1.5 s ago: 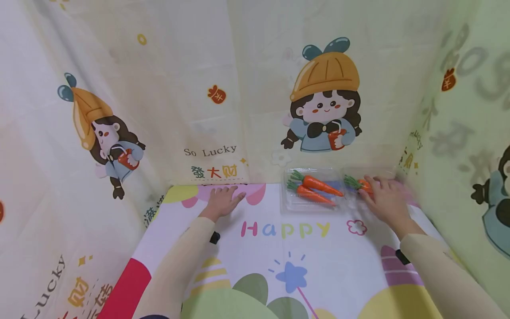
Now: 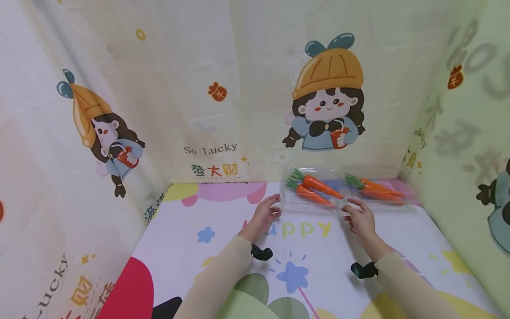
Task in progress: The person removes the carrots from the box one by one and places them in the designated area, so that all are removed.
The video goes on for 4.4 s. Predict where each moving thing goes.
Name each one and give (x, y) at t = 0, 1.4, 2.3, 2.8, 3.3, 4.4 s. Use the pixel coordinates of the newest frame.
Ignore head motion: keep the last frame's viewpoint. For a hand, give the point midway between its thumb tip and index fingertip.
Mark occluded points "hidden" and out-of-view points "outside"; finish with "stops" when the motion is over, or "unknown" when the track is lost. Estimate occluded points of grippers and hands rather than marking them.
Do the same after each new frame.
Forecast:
clear plastic clamshell box: (312, 190) (299, 211) (296, 225) (297, 226) (296, 226) (302, 226)
orange toy carrot: (318, 184) (305, 206) (303, 220) (303, 222) (303, 223) (307, 222)
orange toy carrot: (311, 195) (297, 217) (294, 232) (294, 232) stops
left hand: (278, 198) (262, 223) (261, 244) (262, 248) (263, 251) (267, 243)
right hand: (349, 204) (335, 227) (337, 244) (337, 246) (336, 245) (341, 247)

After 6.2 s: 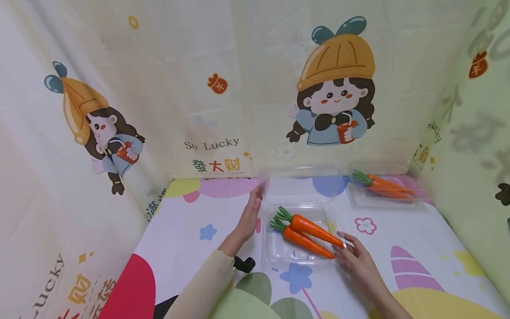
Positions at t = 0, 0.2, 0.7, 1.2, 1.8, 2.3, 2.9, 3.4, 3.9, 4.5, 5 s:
orange toy carrot: (310, 229) (309, 230) (308, 237) (308, 238) (308, 238) (308, 238) (307, 238) (308, 238) (306, 241) (306, 234) (312, 230)
left hand: (262, 191) (261, 193) (256, 198) (258, 206) (260, 209) (262, 220) (258, 234) (260, 237) stops
right hand: (340, 242) (339, 244) (339, 252) (340, 256) (342, 249) (336, 235) (305, 236) (297, 237) (297, 238) (301, 227) (311, 217)

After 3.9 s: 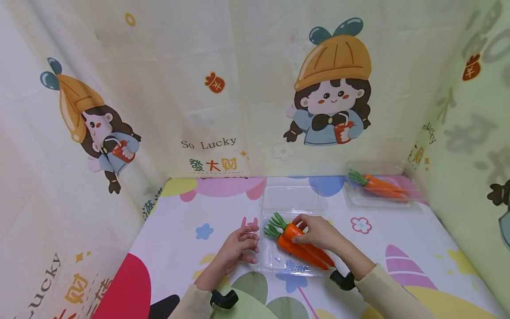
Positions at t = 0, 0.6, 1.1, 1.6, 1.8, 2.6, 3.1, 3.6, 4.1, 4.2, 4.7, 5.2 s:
orange toy carrot: (303, 240) (302, 233) (309, 230) (329, 231) (334, 231) (345, 243) (347, 245) stops
right hand: (293, 238) (297, 226) (307, 217) (327, 218) (334, 219) (345, 229) (347, 233) (349, 231) (352, 228) (352, 227) (338, 220) (303, 240)

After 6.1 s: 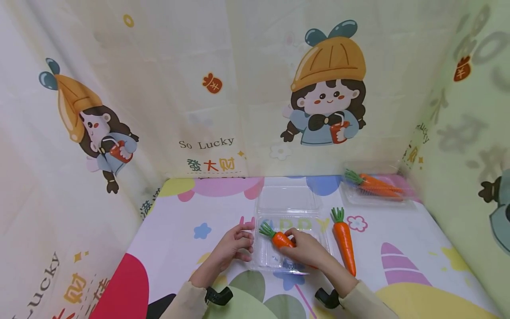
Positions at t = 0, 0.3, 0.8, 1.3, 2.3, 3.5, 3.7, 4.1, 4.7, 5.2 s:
orange toy carrot: (290, 247) (290, 248) (290, 247) (289, 242) (289, 236) (330, 236) (343, 237) (356, 238) (362, 244) (359, 244)
right hand: (282, 248) (281, 247) (281, 246) (281, 239) (288, 225) (329, 225) (344, 224) (357, 225) (364, 231) (362, 231)

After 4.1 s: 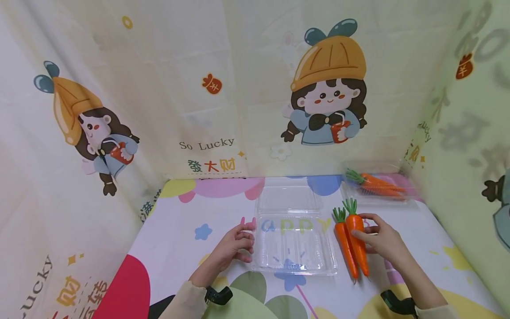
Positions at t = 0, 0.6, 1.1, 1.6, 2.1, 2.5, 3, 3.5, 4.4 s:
clear plastic clamshell box: (292, 232) (292, 232) (292, 232) (289, 233) (280, 235) (278, 236) (277, 235) (276, 234) (258, 232)
clear plastic box of carrots: (379, 187) (379, 187) (379, 187) (379, 187) (379, 187) (379, 187) (378, 187) (376, 185) (358, 186)
left hand: (253, 238) (254, 238) (253, 238) (250, 240) (240, 240) (255, 240) (324, 266) (328, 271) (306, 268)
right hand: (358, 225) (366, 231) (363, 231) (368, 229) (384, 224) (389, 214) (392, 198) (386, 193) (364, 192)

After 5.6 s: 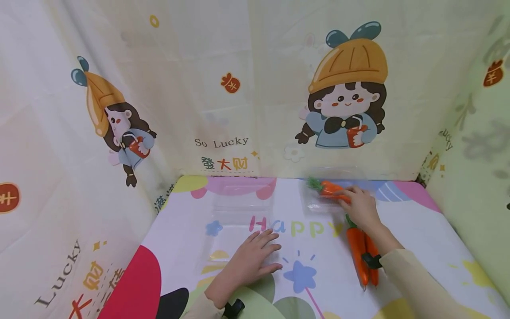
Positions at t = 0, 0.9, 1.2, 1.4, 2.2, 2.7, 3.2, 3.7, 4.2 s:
clear plastic clamshell box: (239, 229) (223, 225) (219, 225) stops
clear plastic box of carrots: (335, 191) (302, 196) (299, 197) (298, 198) (300, 199) (299, 200) (299, 213) (299, 219) (299, 220)
left hand: (281, 260) (259, 254) (253, 249) (263, 236) (265, 209) (266, 212) (267, 227) (266, 235) (265, 240)
right hand: (339, 199) (301, 209) (295, 210) (309, 201) (337, 211) (337, 216) (340, 228) (339, 239) (341, 239)

